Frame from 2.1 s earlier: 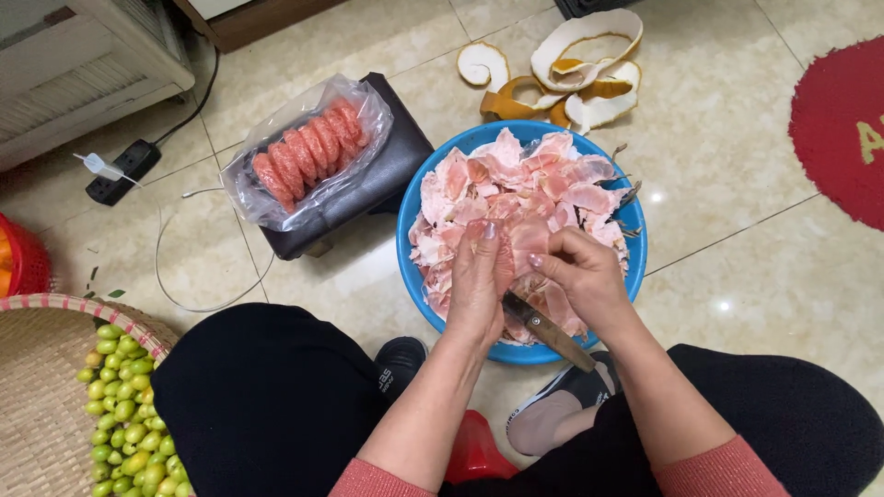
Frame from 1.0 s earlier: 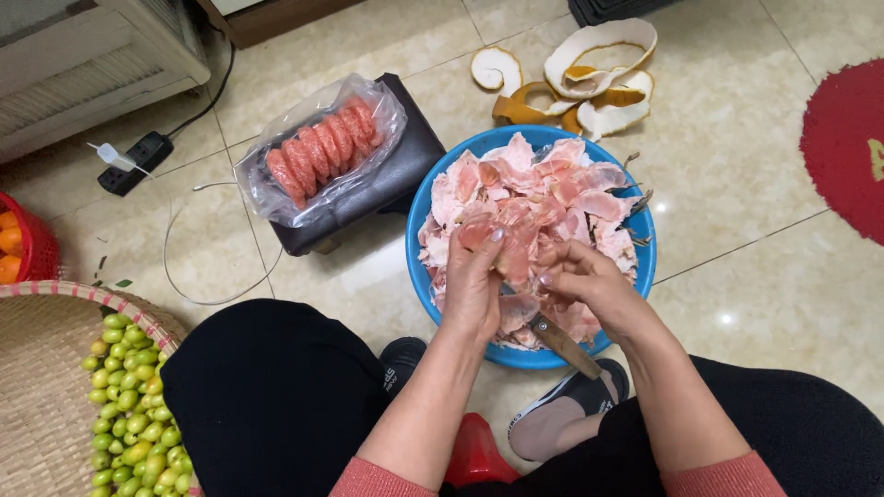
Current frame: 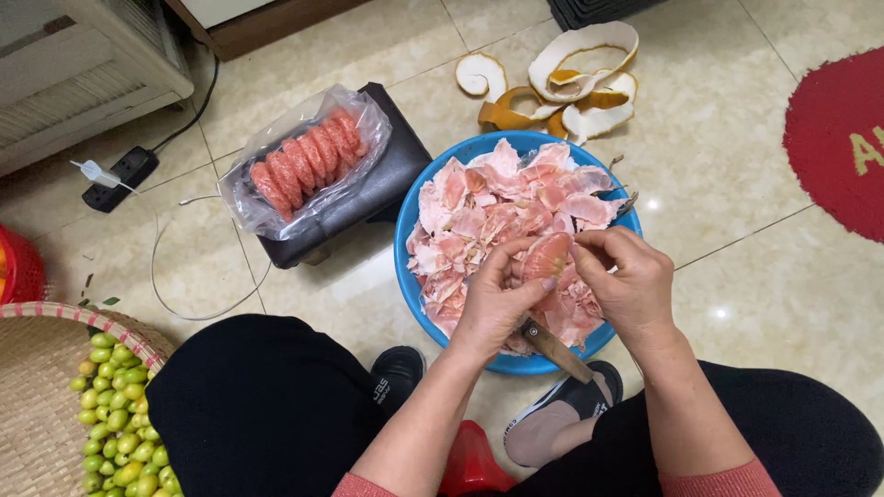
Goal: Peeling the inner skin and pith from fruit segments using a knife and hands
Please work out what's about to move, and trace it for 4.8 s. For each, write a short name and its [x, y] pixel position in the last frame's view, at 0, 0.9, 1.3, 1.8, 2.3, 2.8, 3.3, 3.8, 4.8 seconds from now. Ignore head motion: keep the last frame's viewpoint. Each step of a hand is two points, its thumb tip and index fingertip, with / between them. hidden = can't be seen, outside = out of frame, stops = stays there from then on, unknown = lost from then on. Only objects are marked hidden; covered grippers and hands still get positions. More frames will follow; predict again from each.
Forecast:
peeled pink pomelo segment: [547, 258] [543, 272] [541, 268] [540, 268] [544, 273] [542, 270] [542, 277] [532, 289] [499, 278]
left hand: [552, 284]/[532, 241] [532, 278]/[531, 234] [549, 286]/[535, 243] [557, 288]/[532, 244] [560, 293]/[541, 250] [558, 292]/[539, 249] [576, 294]/[564, 258] [532, 270]/[535, 262] [482, 246]/[492, 240]
right hand: [570, 248]/[573, 239] [585, 258]/[582, 252] [570, 264]/[572, 255] [569, 266]/[567, 252] [580, 262]/[573, 247] [573, 266]/[571, 254] [569, 272]/[573, 260] [560, 275]/[559, 263] [501, 323]/[507, 314]

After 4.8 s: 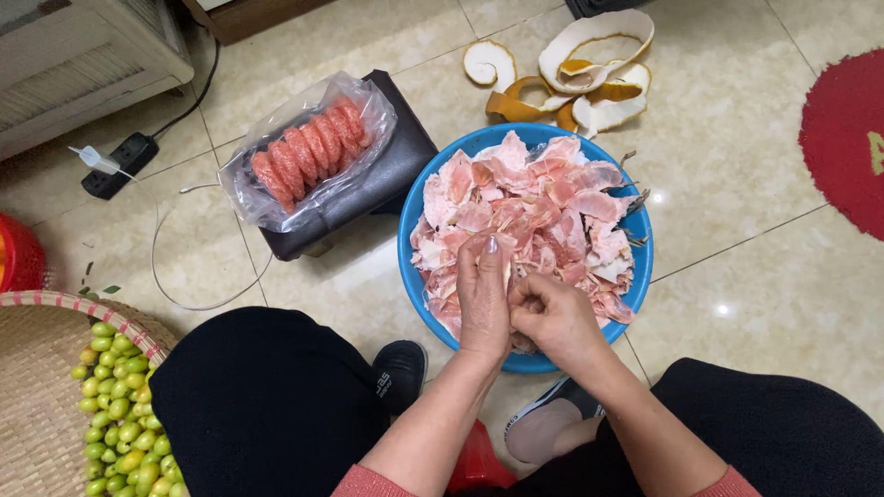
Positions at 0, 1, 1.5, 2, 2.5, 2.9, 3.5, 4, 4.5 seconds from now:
peeled pink pomelo segment: [506, 273] [537, 294] [540, 294] [521, 281] [530, 283] [477, 262] [524, 283] [540, 280] [537, 275]
thin pink membrane piece: hidden [556, 257] [569, 282] [560, 281] [581, 276] [546, 265] hidden hidden hidden
left hand: [489, 241]/[499, 235] [533, 252]/[548, 261] [542, 253]/[548, 242] [499, 238]/[506, 232] [511, 243]/[526, 235] [445, 225]/[469, 213] [524, 254]/[516, 219] [536, 260]/[525, 236] [530, 260]/[524, 233]
right hand: [506, 319]/[512, 310] [582, 251]/[585, 239] [564, 261]/[564, 255] [571, 257]/[574, 257] [601, 243]/[604, 246] [563, 261]/[566, 242] [527, 276]/[536, 258] [555, 265]/[558, 252] [562, 259]/[561, 250]

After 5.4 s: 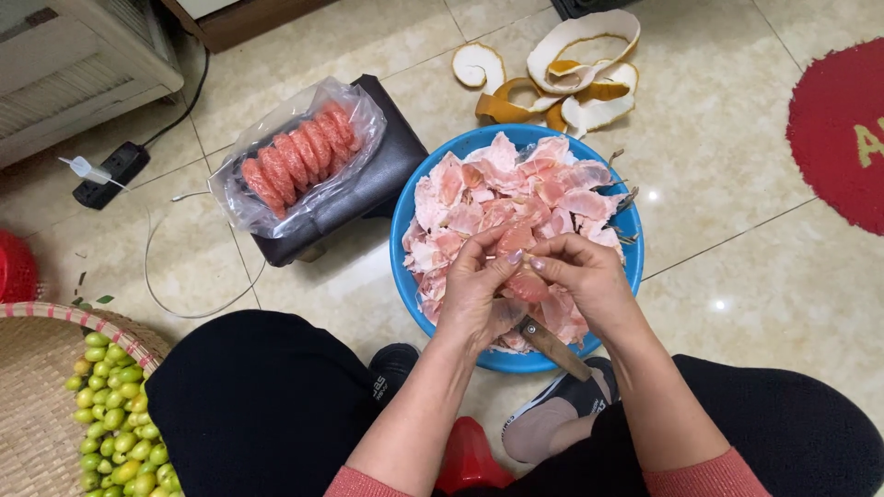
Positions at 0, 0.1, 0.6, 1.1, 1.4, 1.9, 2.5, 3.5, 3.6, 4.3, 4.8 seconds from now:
peeled pink pomelo segment: [522, 268] [524, 268] [524, 272] [510, 256] [508, 255] [507, 260] [506, 261] [505, 267] [505, 268] [503, 263] [520, 256]
left hand: [526, 250]/[511, 226] [523, 253]/[510, 227] [507, 256]/[509, 231] [527, 252]/[509, 218] [513, 242]/[496, 213] [508, 242]/[500, 214] [493, 244]/[491, 223] [492, 239]/[498, 229] [493, 240]/[499, 232] [484, 230]/[496, 209] [509, 237]/[515, 215]
right hand: [534, 263]/[534, 248] [538, 263]/[538, 249] [542, 258]/[542, 250] [523, 266]/[533, 253] [526, 264]/[527, 248] [524, 276]/[524, 258] [536, 268]/[529, 250] [516, 295]/[514, 267] [518, 293]/[519, 263] [515, 286]/[530, 267] [515, 271]/[517, 259]

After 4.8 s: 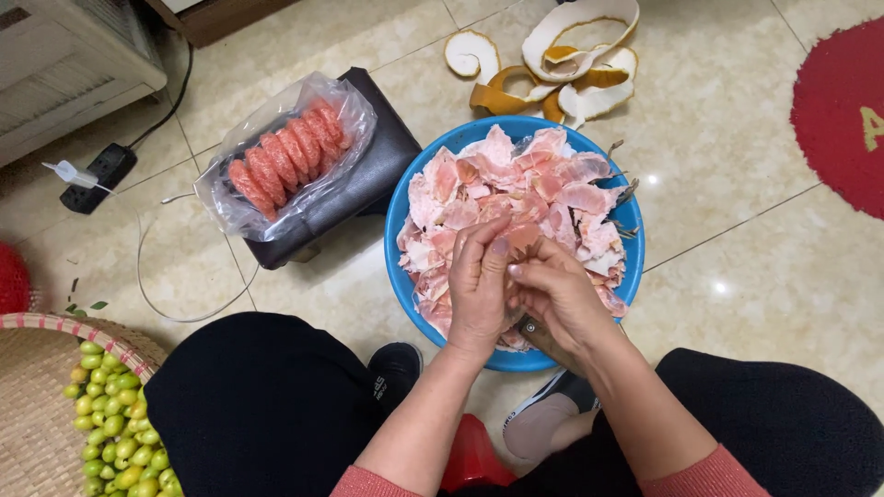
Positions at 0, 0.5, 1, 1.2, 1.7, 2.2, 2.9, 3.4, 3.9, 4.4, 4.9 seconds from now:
peeled pink pomelo segment: [517, 255] [474, 251] [480, 261] [484, 259] [476, 264] [478, 266] [498, 272] [509, 283] [501, 287] [504, 294] [516, 300]
knife with wooden handle: [532, 327] [532, 327] [529, 328] [541, 322] [571, 324] [539, 380] [536, 370] [540, 344] [556, 362] [549, 356] [556, 353]
left hand: [504, 238]/[510, 213] [452, 226]/[461, 211] [465, 233]/[471, 230] [462, 226]/[468, 209] [453, 230]/[471, 212] [447, 228]/[485, 231] [477, 236]/[500, 248] [496, 239]/[503, 248] [467, 241]/[492, 215] [466, 252]/[490, 221] [481, 257]/[505, 226]
right hand: [511, 271]/[514, 258] [528, 284]/[522, 263] [543, 344]/[518, 293] [551, 340]/[547, 283] [567, 350]/[571, 272] [528, 394]/[535, 318] [523, 378]/[522, 308] [544, 362]/[534, 308] [556, 372]/[553, 287] [542, 366]/[554, 287] [548, 362]/[543, 288]

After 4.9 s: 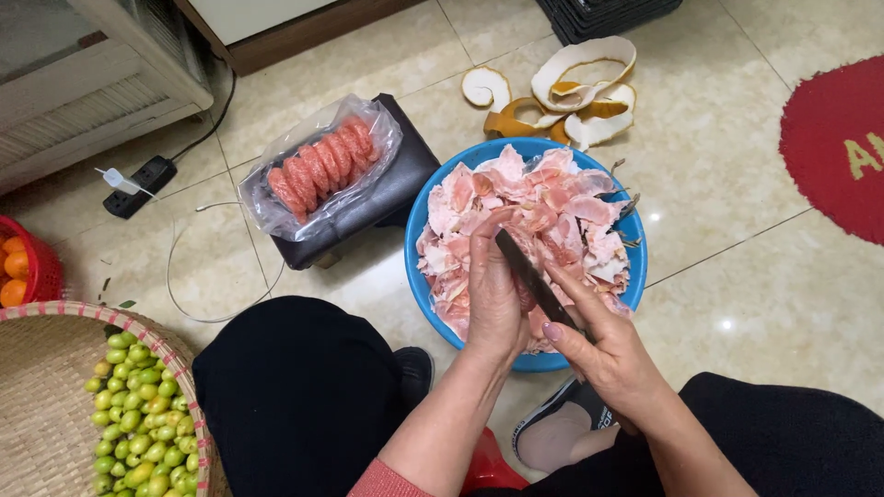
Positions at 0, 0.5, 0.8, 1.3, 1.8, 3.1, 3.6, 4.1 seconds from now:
peeled pink pomelo segment: [522, 276] [530, 283] [537, 279] [534, 280] [541, 290] [500, 263] [504, 262] [508, 276]
knife with wooden handle: [558, 312] [557, 298] [627, 310] [576, 316] [572, 302] [531, 321] [528, 313] [535, 298]
left hand: [493, 236]/[512, 215] [509, 245]/[525, 226] [527, 239]/[534, 229] [520, 239]/[533, 220] [530, 246]/[539, 226] [476, 237]/[489, 221] [469, 241]/[481, 223] [482, 241]/[494, 233]
right hand: [551, 332]/[546, 271] [546, 325]/[552, 271] [618, 274]/[617, 220] [571, 329]/[562, 272] [559, 320]/[555, 260] [526, 344]/[526, 285] [520, 331]/[523, 270] [531, 326]/[528, 274]

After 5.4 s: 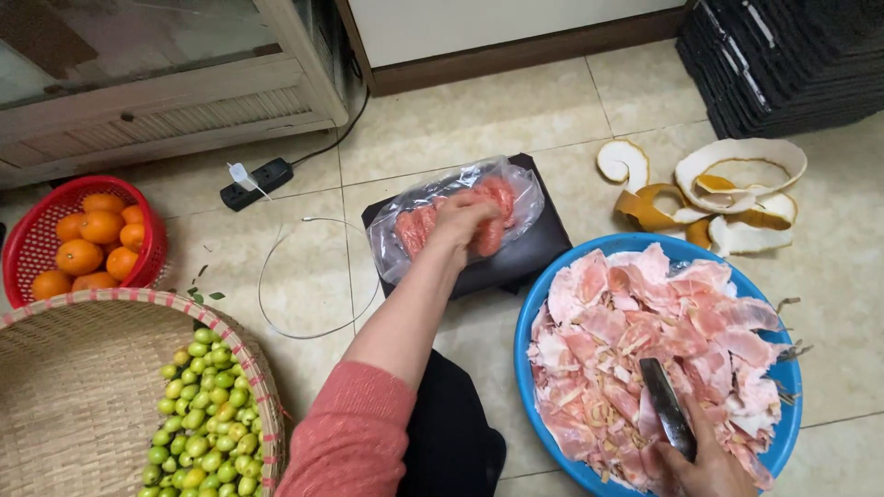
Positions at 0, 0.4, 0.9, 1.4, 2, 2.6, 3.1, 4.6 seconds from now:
peeled pink pomelo segment: [488, 232] [493, 214] [509, 209] stops
knife with wooden handle: [680, 435] [685, 447] [682, 451] [713, 449] outside outside outside outside
unpeeled pomelo segment: hidden hidden hidden hidden hidden hidden [728, 374] [658, 394]
left hand: [492, 211]/[486, 205] [505, 196]/[512, 186] [489, 182]/[482, 165] [516, 193]/[512, 176] [679, 414]/[705, 404] [673, 393]/[684, 387] [694, 418]/[658, 378] [645, 370]/[648, 373]
right hand: [662, 450]/[692, 399] [669, 465]/[687, 413] [671, 472]/[682, 421] [711, 475]/[706, 416] outside/[707, 475] outside/[800, 460] outside outside/[717, 462]

